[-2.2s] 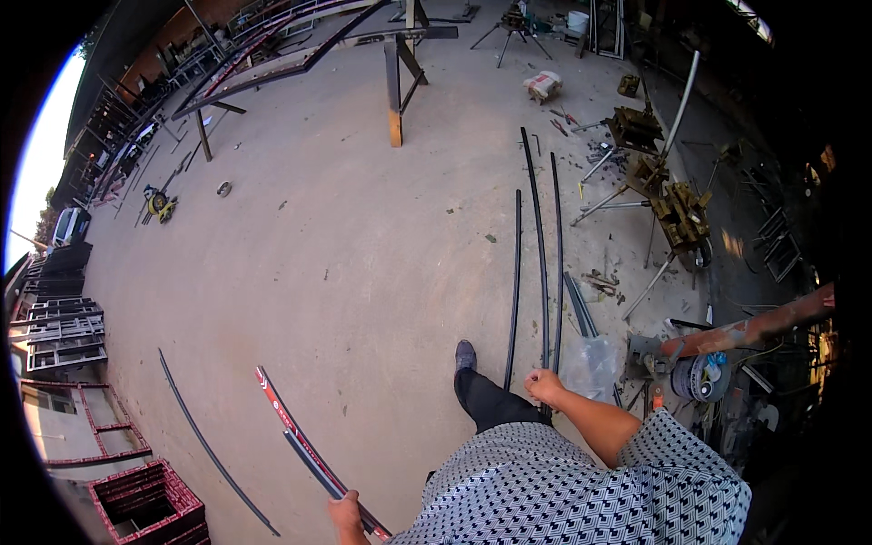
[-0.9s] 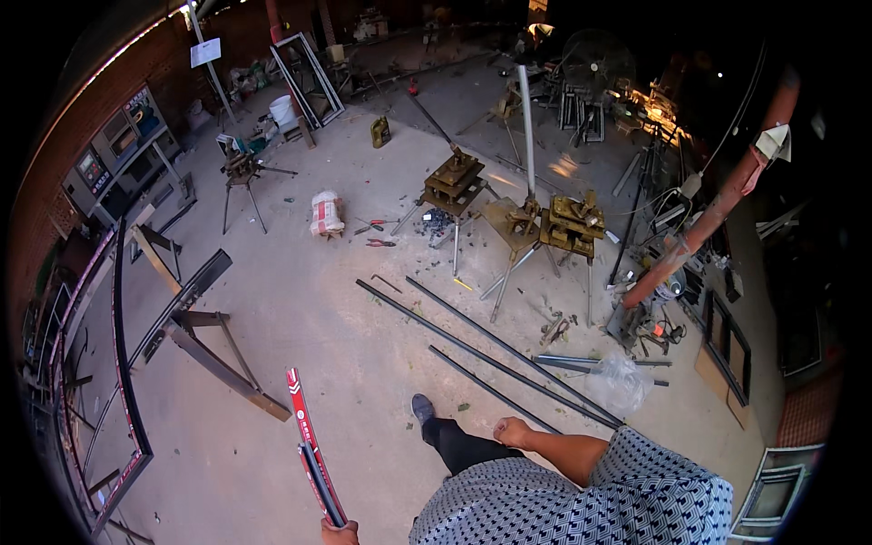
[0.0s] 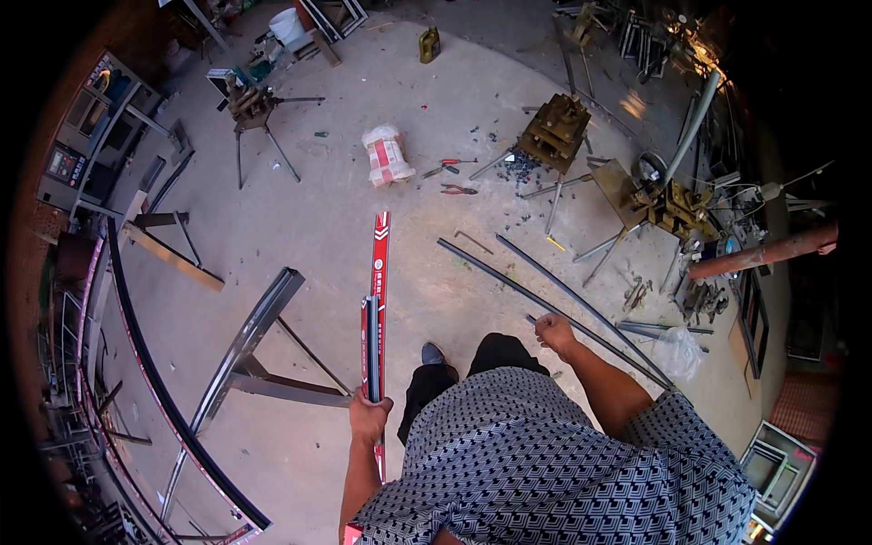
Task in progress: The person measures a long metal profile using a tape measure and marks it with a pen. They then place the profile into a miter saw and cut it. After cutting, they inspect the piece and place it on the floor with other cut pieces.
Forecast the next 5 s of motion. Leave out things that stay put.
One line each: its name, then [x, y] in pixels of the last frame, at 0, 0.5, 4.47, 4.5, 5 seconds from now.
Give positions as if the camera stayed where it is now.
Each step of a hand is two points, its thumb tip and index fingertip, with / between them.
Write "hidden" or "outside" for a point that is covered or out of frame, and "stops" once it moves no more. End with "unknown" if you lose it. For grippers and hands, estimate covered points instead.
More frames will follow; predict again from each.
long red and grey metal profiles: [379, 334] [345, 233] [445, 116] stops
short grey metal profiles with red film: [371, 352] [337, 239] [441, 130] stops
left hand: [385, 402]/[374, 395] [348, 296]/[339, 294] [444, 139]/[446, 142] [444, 139]/[445, 142] [452, 155]/[454, 162]
right hand: [535, 324]/[534, 328] [554, 162]/[554, 163] unknown

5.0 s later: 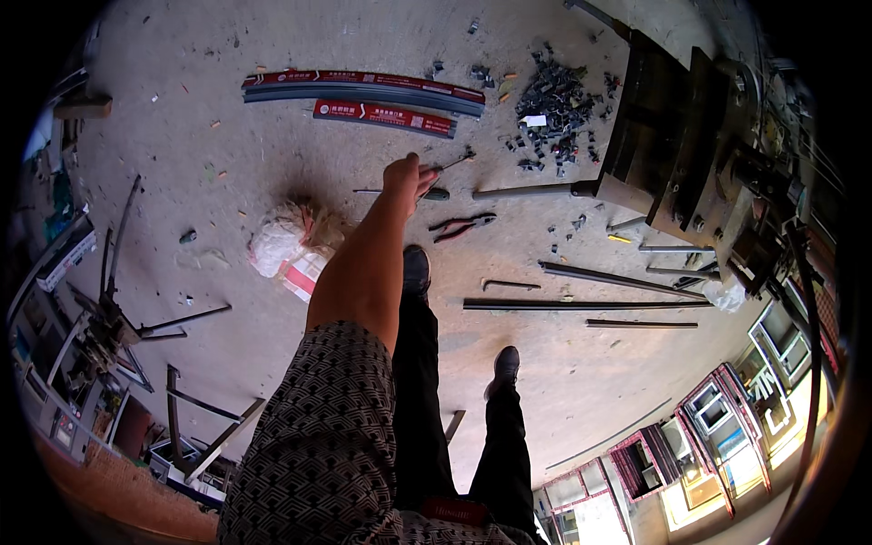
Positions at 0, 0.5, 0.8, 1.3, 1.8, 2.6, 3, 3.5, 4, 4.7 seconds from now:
left hand: [417, 154]/[424, 161] [427, 335]/[421, 341] [364, 340]/[363, 344] [427, 431]/[421, 418] outside unknown

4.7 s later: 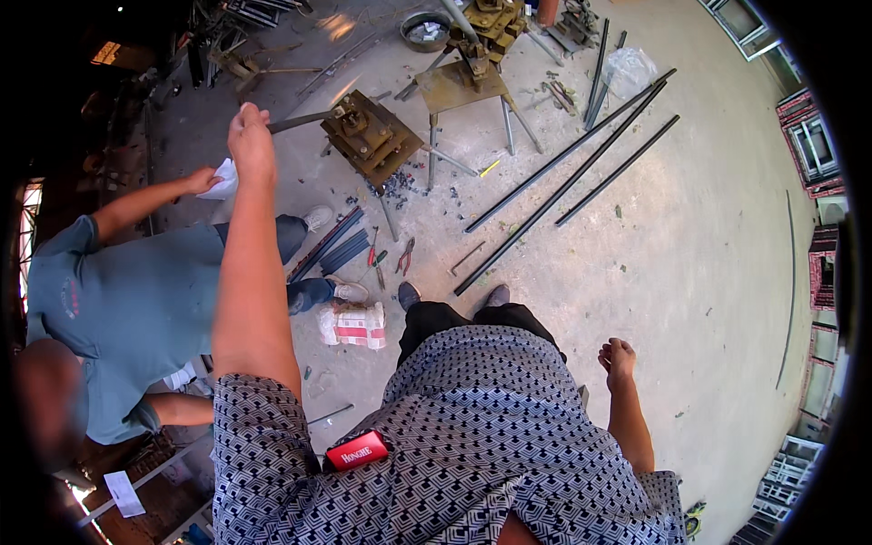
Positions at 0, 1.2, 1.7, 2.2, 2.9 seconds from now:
left hand: [246, 108]/[252, 108] [236, 148]/[232, 142] [240, 146]/[234, 143] [236, 155]/[238, 150] [250, 139]/[257, 135]
right hand: [610, 337]/[607, 338] [598, 341]/[593, 343] [660, 236]/[653, 238] [646, 246]/[642, 250] [668, 193]/[665, 197]

